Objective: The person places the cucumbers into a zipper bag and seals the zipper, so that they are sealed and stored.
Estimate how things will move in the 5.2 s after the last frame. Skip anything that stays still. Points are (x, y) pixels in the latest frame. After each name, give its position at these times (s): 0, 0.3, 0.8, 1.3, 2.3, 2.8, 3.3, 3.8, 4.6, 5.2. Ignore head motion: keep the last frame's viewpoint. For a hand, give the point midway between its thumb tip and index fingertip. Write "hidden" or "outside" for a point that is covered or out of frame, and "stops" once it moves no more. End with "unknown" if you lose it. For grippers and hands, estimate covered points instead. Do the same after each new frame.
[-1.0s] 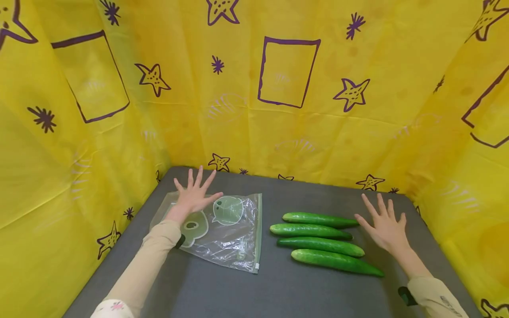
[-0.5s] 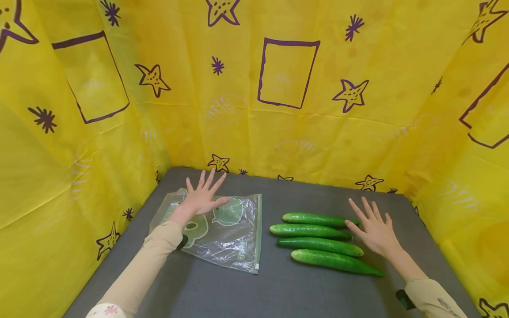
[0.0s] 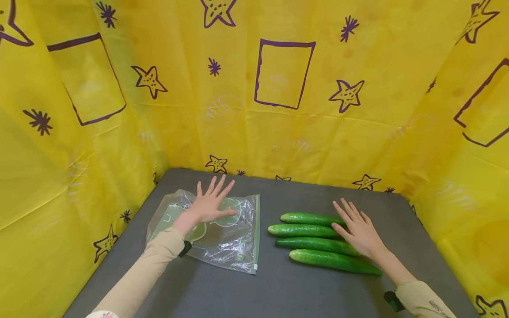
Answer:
left hand: (230, 198) (235, 202) (244, 211) (249, 228) (251, 240) (252, 242) (247, 240) (242, 228) (235, 218) (235, 218)
right hand: (331, 216) (320, 219) (298, 223) (273, 237) (255, 256) stops

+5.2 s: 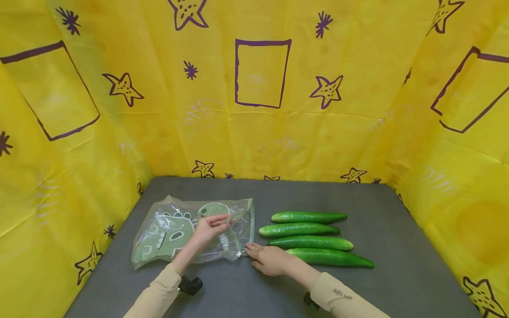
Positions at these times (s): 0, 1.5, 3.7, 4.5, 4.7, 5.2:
thick green cucumber: (328, 257) (328, 257) hidden (321, 249) (319, 242) (312, 221)
right hand: (243, 260) (316, 220) unknown

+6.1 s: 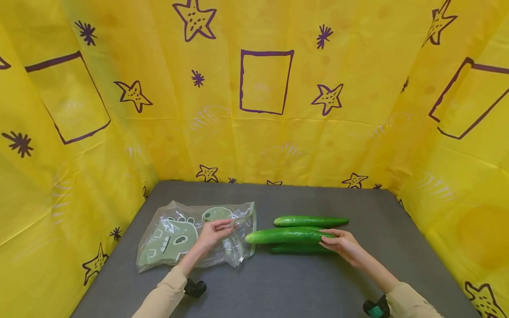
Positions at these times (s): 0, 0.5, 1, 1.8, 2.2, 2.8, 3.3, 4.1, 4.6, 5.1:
thick green cucumber: (290, 235) (281, 239) (269, 241) (250, 243) (241, 245) (228, 244) (224, 245) (219, 247) stops
right hand: (317, 237) (304, 239) (292, 241) (269, 247) (260, 249) (247, 248) (242, 248) stops

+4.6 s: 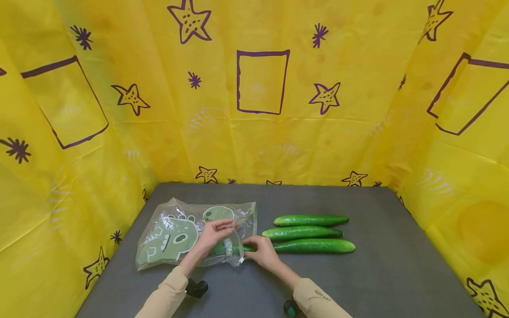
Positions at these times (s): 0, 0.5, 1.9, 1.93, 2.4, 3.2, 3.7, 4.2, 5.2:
slender dark green cucumber: (314, 246) (314, 246) (314, 246) (314, 246) (314, 246) (314, 246) (314, 246) (301, 242) (303, 245)
right hand: (236, 251) (239, 249) (281, 250) (282, 250) (306, 248) (331, 242) (344, 243) (343, 248) (340, 249)

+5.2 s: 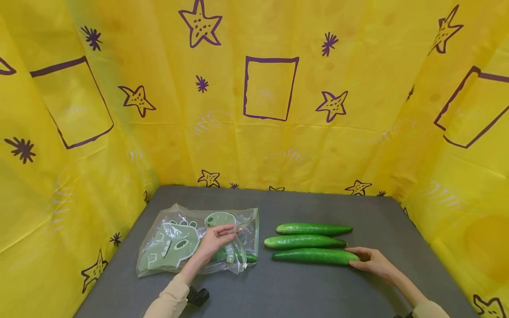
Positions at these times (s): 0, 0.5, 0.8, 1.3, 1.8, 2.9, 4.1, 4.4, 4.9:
slender dark green cucumber: (316, 256) (316, 256) (316, 255) (318, 251) (319, 243) (308, 234) (288, 254) (281, 253) (270, 250)
right hand: (345, 259) (347, 260) (347, 259) (351, 257) (354, 253) (343, 244) (314, 257) (307, 257) (296, 252)

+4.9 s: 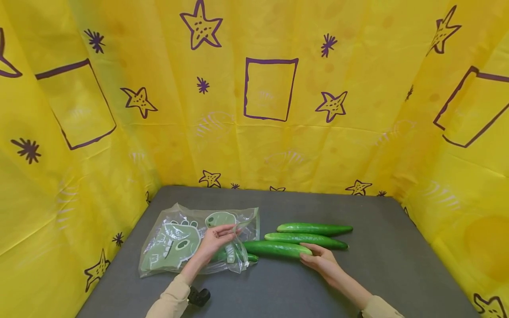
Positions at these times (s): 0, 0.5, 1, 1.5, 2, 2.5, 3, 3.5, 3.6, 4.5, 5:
slender dark green cucumber: (270, 248) (258, 246) (247, 244) (238, 242) (232, 242) (226, 242) (222, 243) stops
right hand: (296, 252) (283, 251) (272, 248) (260, 247) (252, 246) (246, 245) (242, 246) (242, 246) (243, 246) (247, 245) (251, 245)

